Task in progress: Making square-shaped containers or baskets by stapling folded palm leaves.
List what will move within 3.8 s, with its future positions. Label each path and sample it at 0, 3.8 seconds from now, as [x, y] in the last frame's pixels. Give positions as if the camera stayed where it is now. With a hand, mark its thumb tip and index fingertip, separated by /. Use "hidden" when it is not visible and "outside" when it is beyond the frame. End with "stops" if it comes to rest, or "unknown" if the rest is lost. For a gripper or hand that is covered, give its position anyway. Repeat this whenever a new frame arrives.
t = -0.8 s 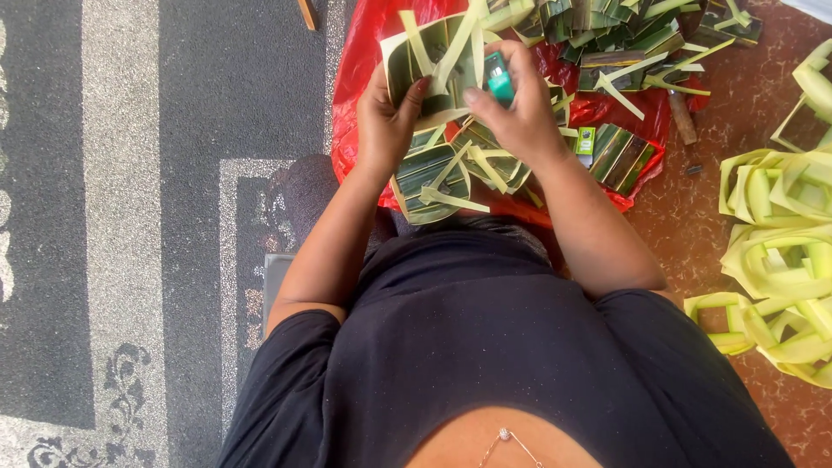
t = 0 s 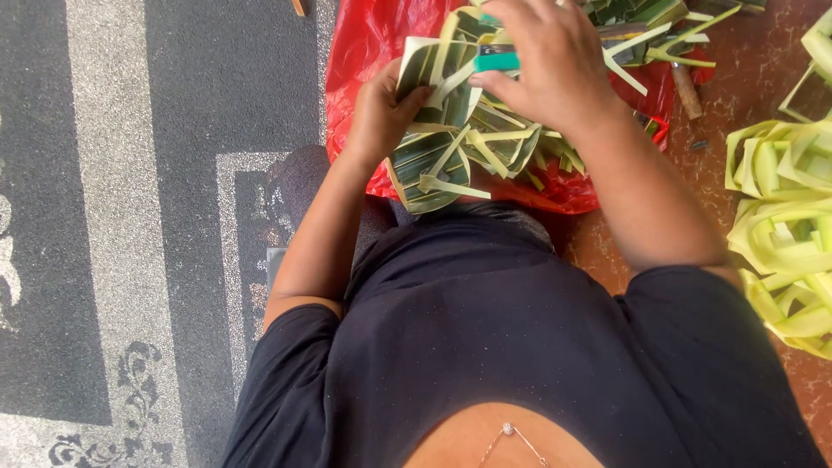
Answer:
square palm leaf basket with dark green base: [439, 81] [528, 84]
left hand: [429, 88]/[429, 72] [499, 126]/[508, 98]
right hand: [477, 71]/[498, 7] outside

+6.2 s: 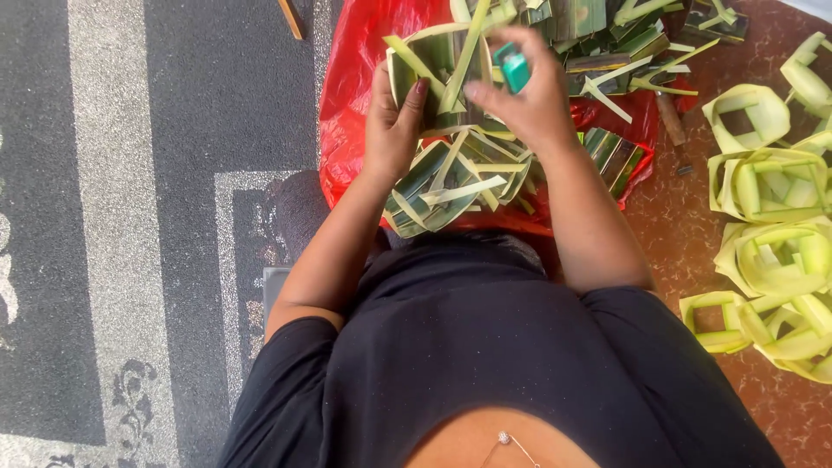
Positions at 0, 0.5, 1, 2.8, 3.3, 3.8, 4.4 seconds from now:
small teal stapler: [512, 69] [495, 84] [455, 96] [579, 173] [728, 201] [693, 179] [645, 148]
pale square palm leaf basket frame: [439, 78] [428, 88] [418, 90] [577, 208] [601, 252] stops
dark green leaf base with crossed pale strips: [445, 78] [432, 89] [419, 95] [576, 210] [599, 254] stops
left hand: [425, 80]/[420, 61] [395, 91]/[386, 63] [387, 99]/[381, 75] [548, 190]/[564, 155] [639, 448]/outside [349, 114]/[356, 125] [566, 157]/[612, 65]
right hand: [472, 79]/[502, 41] [463, 90]/[477, 82] [435, 114]/[454, 84] [556, 184]/[564, 163] [695, 192]/[701, 187] [794, 122]/[814, 116] [639, 159]/[628, 145]

